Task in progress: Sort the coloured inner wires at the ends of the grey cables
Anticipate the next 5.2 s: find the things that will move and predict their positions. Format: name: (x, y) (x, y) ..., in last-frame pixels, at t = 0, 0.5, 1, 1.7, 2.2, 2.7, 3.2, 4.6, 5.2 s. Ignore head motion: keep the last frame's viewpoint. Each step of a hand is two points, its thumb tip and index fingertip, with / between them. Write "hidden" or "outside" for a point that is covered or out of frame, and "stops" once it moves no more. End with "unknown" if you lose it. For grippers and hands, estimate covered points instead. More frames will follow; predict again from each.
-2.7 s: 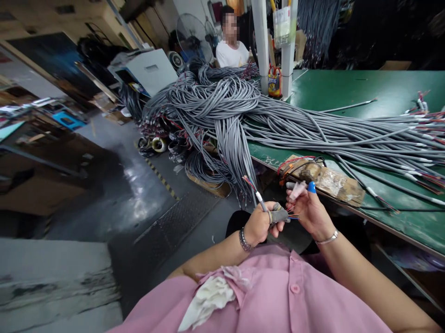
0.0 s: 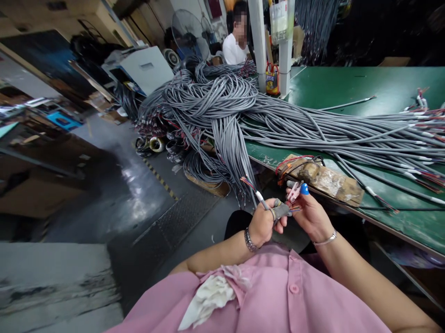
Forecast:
grey cable with coloured inner wires: (261, 198) (254, 205) (259, 200) (255, 207) (259, 205) (258, 207) (264, 223) (269, 220) (264, 220)
left hand: (288, 208)/(285, 215) (284, 210)/(281, 220) (287, 206)/(285, 214) (283, 209)/(282, 219) (285, 204)/(284, 215) (284, 208)/(282, 217) (285, 220)/(281, 227) (289, 227)/(283, 230) (288, 224)/(285, 231)
right hand: (303, 185)/(293, 188) (303, 186)/(293, 190) (305, 185)/(291, 188) (308, 184)/(295, 190) (303, 186)/(294, 189) (309, 186)/(295, 191) (288, 217)/(288, 215) (281, 216)/(281, 218) (284, 213)/(285, 219)

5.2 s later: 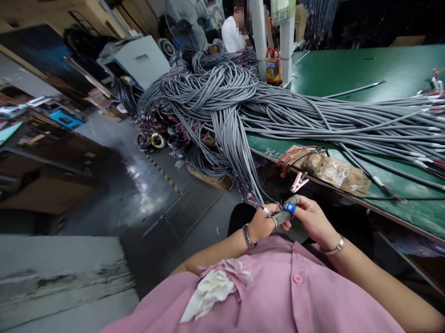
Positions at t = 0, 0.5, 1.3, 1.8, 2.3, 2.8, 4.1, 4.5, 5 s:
grey cable with coloured inner wires: (267, 212) (253, 201) (258, 202) (252, 200) (255, 201) (253, 200) (252, 197) (261, 191) (264, 186)
left hand: (292, 215)/(289, 222) (281, 204)/(281, 211) (284, 208)/(284, 215) (278, 202)/(278, 210) (281, 203)/(281, 212) (279, 202)/(279, 209) (278, 199)/(278, 207) (292, 203)/(288, 209) (291, 200)/(288, 206)
right hand: (288, 205)/(288, 210) (285, 200)/(287, 204) (283, 198)/(283, 203) (290, 196)/(288, 203) (283, 199)/(284, 203) (287, 203)/(285, 199) (296, 198)/(294, 205) (316, 179)/(298, 186) (313, 174)/(295, 183)

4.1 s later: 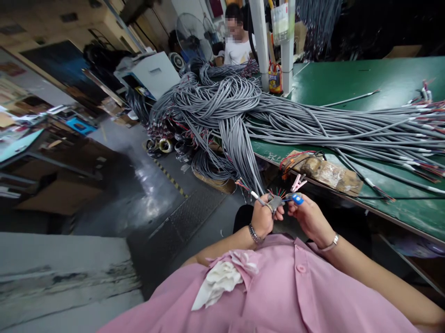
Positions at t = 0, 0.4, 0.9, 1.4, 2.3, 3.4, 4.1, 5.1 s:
grey cable with coloured inner wires: (257, 196) (265, 191) (267, 186) (266, 189) stops
left hand: (280, 198)/(280, 205) (291, 201)/(288, 207) (291, 198)/(288, 204) (291, 202)/(287, 208) (292, 197)/(291, 205) (289, 195)/(289, 201) (288, 198)/(287, 206) (288, 195)/(288, 202)
right hand: (295, 197)/(294, 203) (313, 180)/(298, 187) (310, 176)/(294, 184) (314, 177)/(297, 185) (309, 175)/(297, 180) stops

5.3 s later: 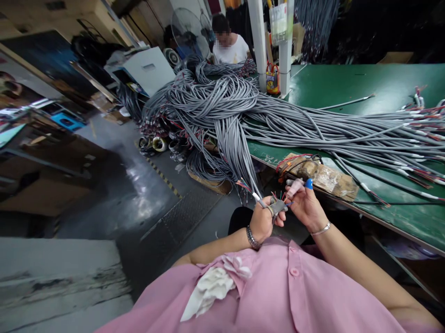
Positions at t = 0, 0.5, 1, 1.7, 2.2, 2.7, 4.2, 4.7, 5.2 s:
grey cable with coloured inner wires: (258, 198) (259, 202) (260, 202) (261, 201) (257, 202) (256, 203) (251, 199) (261, 205) (268, 202)
left hand: (282, 201)/(282, 209) (284, 204)/(282, 212) (284, 205)/(284, 212) (284, 206)/(284, 215) (280, 207)/(280, 214) (279, 206)/(280, 214) (277, 198)/(277, 205) (284, 206)/(283, 211) (289, 211)/(287, 217)
right hand: (310, 181)/(294, 187) (293, 199)/(288, 201) (287, 203)/(288, 204) (287, 204)/(290, 206) (293, 199)/(290, 199) (285, 206)/(286, 207) (309, 185)/(294, 193) (287, 200)/(285, 203) (288, 203)/(286, 203)

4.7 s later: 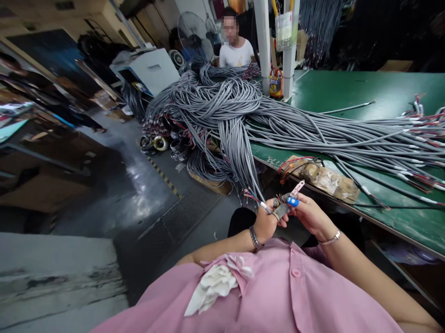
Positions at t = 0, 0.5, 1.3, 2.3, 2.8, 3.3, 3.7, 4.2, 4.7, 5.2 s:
grey cable with coloured inner wires: (264, 205) (271, 203) (261, 204) (262, 194) (266, 193) (268, 193) (262, 200) (264, 196) (267, 195) (262, 202)
right hand: (290, 200)/(287, 204) (291, 203)/(289, 204) (286, 205)/(288, 208) (301, 186)/(294, 194) (307, 182)/(294, 188) (308, 182)/(293, 189) (307, 183)/(296, 191) (307, 182)/(294, 188) (306, 181)/(295, 185) (308, 184)/(297, 188)

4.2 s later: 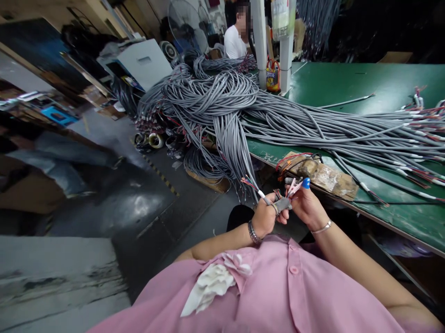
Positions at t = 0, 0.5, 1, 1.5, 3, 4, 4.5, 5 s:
grey cable with coloured inner wires: (261, 194) (264, 194) (259, 200) (264, 197) (267, 200) (269, 206) (260, 202) (262, 198)
left hand: (287, 200)/(287, 206) (289, 201)/(288, 207) (285, 205)/(285, 211) (288, 200)/(286, 206) (288, 200)/(286, 207) (289, 210)/(287, 215) (281, 202)/(280, 209) (285, 199)/(285, 205)
right hand: (306, 179)/(292, 186) (304, 179)/(293, 182) (306, 181)/(295, 186) (303, 182)/(296, 185) (304, 182)/(295, 185) (288, 204)/(288, 206) (291, 202)/(289, 205) (304, 184)/(294, 192)

